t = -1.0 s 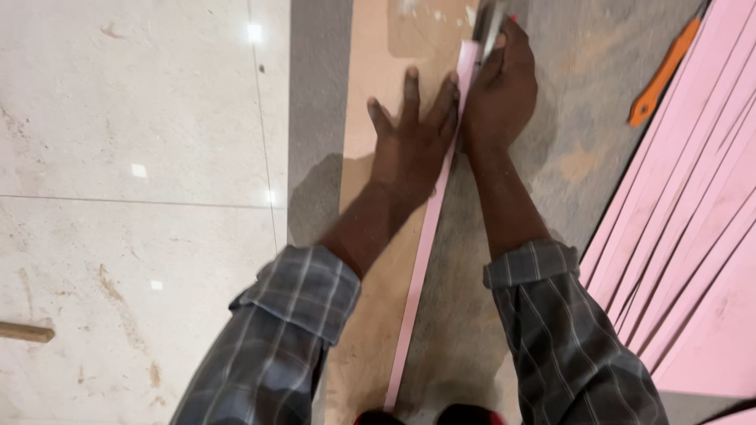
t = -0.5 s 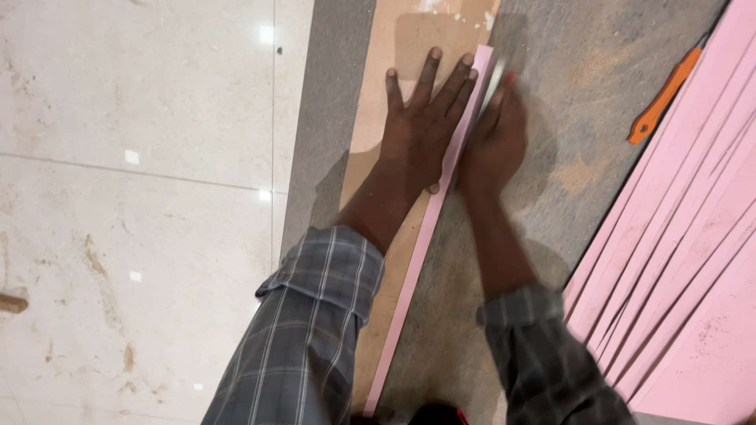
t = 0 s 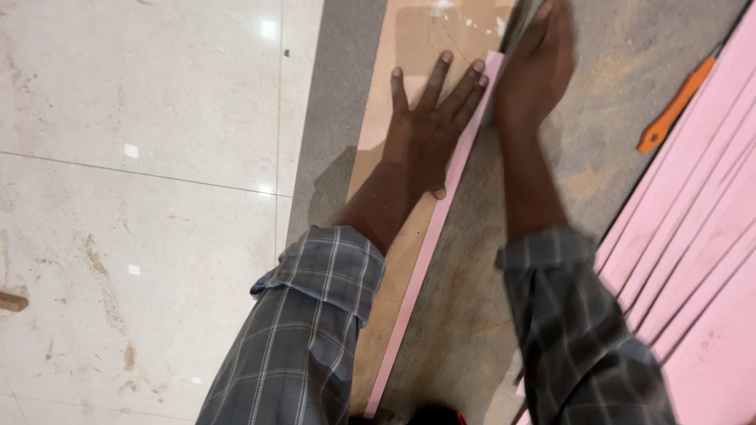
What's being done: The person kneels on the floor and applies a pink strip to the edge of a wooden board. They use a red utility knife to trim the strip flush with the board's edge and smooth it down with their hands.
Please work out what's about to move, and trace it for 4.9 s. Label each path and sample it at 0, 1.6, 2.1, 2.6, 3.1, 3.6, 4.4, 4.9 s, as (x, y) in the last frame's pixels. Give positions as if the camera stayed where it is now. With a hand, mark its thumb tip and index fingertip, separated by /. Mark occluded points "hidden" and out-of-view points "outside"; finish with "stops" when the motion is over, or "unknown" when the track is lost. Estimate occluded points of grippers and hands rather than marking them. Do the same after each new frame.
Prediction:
small metal hand plane with red tip: (520, 29) (430, 293) (452, 213) (474, 129) (431, 284) (482, 124) (459, 196) (446, 235)
left hand: (436, 200)/(482, 82) (429, 192)/(478, 79) (432, 190)/(478, 81) (444, 182)/(461, 129) (422, 240)/(452, 167) (425, 242)/(451, 174) (419, 237)/(451, 166) (399, 306)/(419, 242)
right hand: (537, 32)/(539, 14) (441, 279)/(446, 257) unknown

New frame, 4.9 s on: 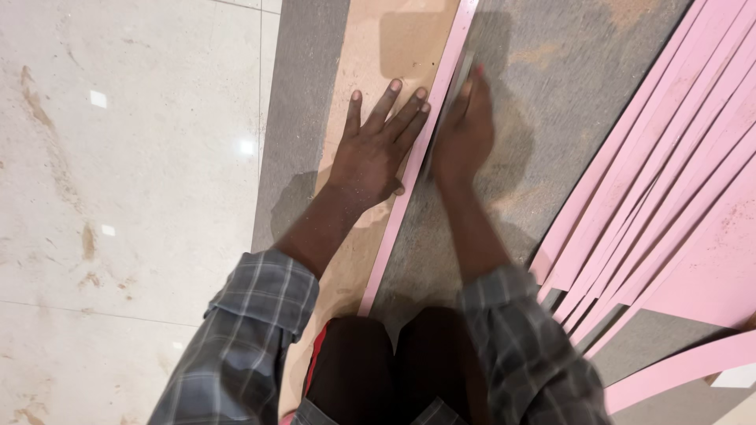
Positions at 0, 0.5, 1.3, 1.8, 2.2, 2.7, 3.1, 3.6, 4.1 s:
small metal hand plane with red tip: (457, 100) (467, 86) (443, 147) (435, 189) (430, 218) (418, 211) (402, 198) outside (260, 419)
left hand: (400, 190)/(427, 104) (403, 196)/(427, 114) (406, 202)/(428, 118) (405, 197)/(430, 112) (404, 235)/(412, 191) (379, 233)/(384, 193) (383, 213)/(385, 164) (401, 204)/(410, 147) (404, 198)/(412, 135)
right hand: (466, 96)/(474, 75) (477, 80)/(477, 74) (462, 116)/(472, 96) unknown

